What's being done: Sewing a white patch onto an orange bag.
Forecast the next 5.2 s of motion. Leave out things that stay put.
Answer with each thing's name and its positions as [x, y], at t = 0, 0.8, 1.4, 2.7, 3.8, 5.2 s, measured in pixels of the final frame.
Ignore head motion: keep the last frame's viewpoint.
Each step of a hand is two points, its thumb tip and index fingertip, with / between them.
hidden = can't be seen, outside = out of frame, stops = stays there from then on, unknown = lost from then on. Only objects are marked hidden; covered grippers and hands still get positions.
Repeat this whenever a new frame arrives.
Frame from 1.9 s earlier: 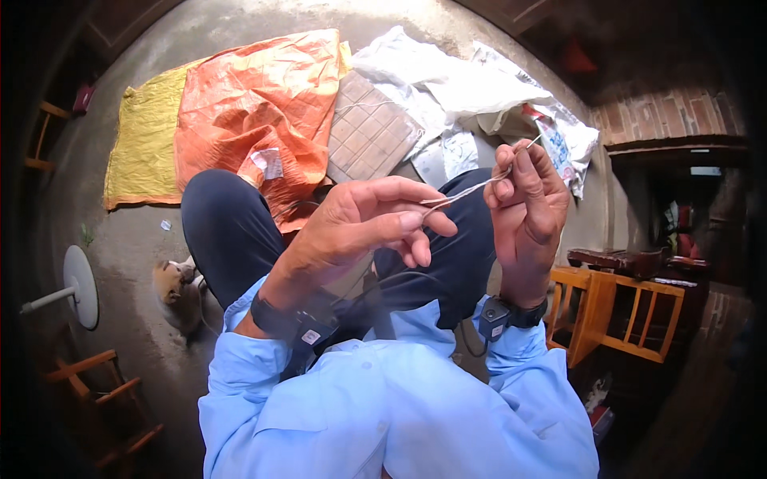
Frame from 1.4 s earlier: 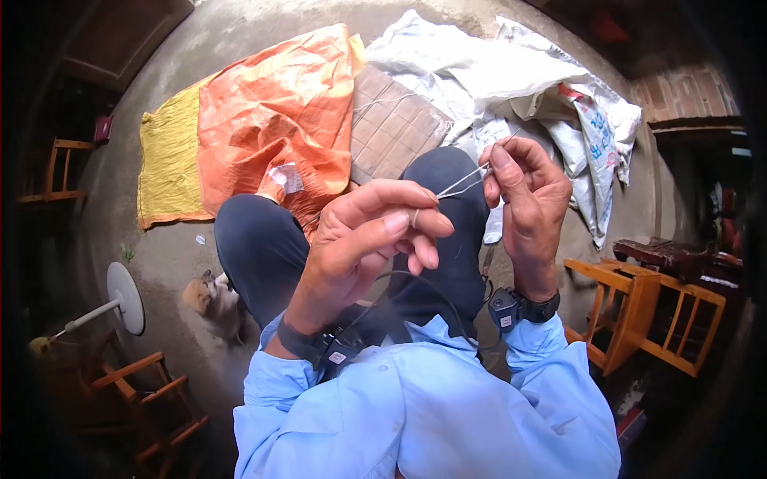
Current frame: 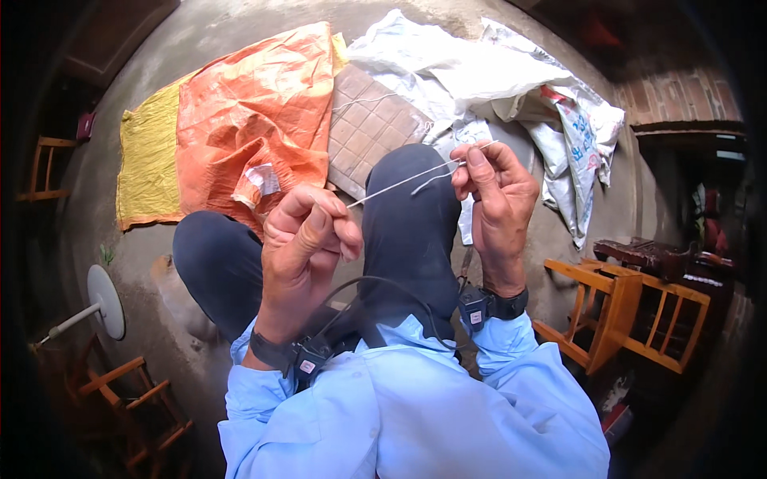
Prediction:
needle with white thread: [419, 176] [402, 169] [407, 169] hidden hidden hidden
orange woven bag: [255, 117] [255, 117] [255, 117] [251, 148] [248, 74] [252, 166]
white square patch: [262, 178] [262, 178] [262, 178] [256, 175] hidden [233, 282]
left hand: [311, 210]/[332, 209] [285, 220]/[301, 217] [286, 223]/[305, 224] [260, 206]/[263, 201] unknown
right hand: [474, 152]/[463, 152] [474, 141]/[464, 138] [473, 141]/[463, 138] [344, 135]/[351, 139] [388, 159]/[389, 154] [353, 309]/[348, 302]

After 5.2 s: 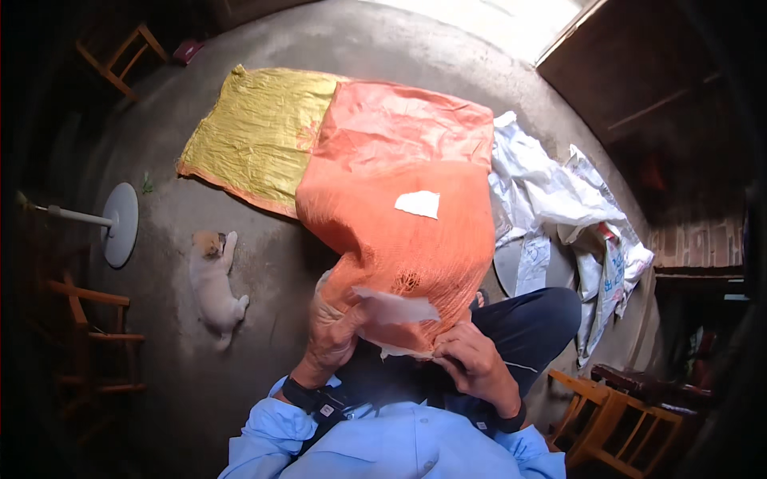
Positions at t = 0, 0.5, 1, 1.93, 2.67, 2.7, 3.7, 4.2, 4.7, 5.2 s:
orange woven bag: [401, 210] [398, 239] [389, 253] [378, 256] [379, 247] [379, 247] [391, 239] [386, 247] [379, 247] [380, 254]
white square patch: [393, 311] [396, 329] [440, 344] [393, 325] [383, 317] [383, 316] [386, 310] [382, 319] stops
left hand: [375, 310]/[364, 263] [366, 336]/[357, 302] [354, 340]/[355, 306] [344, 340]/[349, 304] [355, 332]/[347, 294] [353, 331]/[344, 294] [354, 330]/[342, 292] [353, 341]/[342, 306] stops
right hand: [439, 363]/[443, 357] [466, 365]/[469, 359] [468, 359]/[470, 353] [433, 329]/[434, 323] [422, 319]/[421, 310] [421, 319]/[420, 309] [423, 314]/[427, 305] [415, 310]/[419, 301] [407, 297]/[409, 291] [406, 287]/[407, 285]

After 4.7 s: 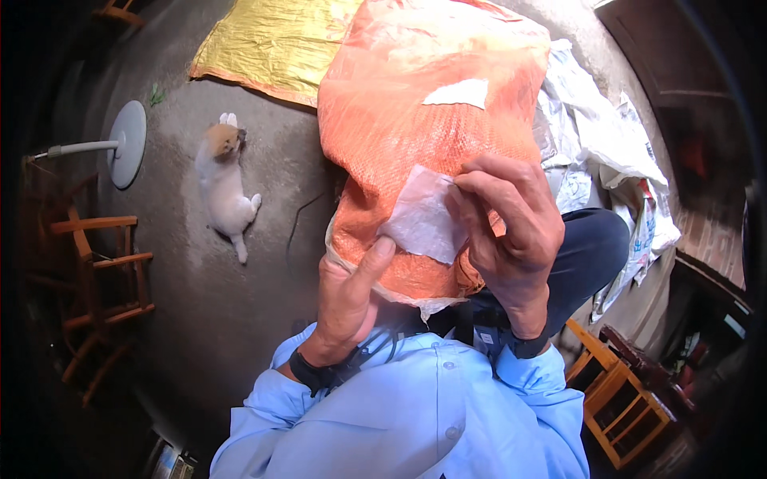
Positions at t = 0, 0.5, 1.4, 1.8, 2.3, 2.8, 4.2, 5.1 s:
orange woven bag: [429, 132] [431, 140] [427, 134] [424, 148] [428, 146] [430, 146] [411, 148] [421, 142]
white square patch: [424, 216] [423, 212] [429, 213] [473, 282] [474, 208] [463, 213] [444, 249] [437, 245]
left hand: [388, 243]/[376, 199] [386, 240]/[377, 196] [389, 236]/[382, 194] [384, 234]/[378, 194] [366, 237]/[372, 200] [364, 241]/[374, 204] [406, 262]/[399, 217] [402, 263]/[394, 219]
right hand: [465, 193]/[473, 183] [462, 182]/[468, 177] [465, 202]/[465, 186] [515, 280]/[521, 264] [516, 213]/[511, 204] [507, 223]/[502, 212] [468, 223]/[467, 216] [473, 227]/[477, 215]

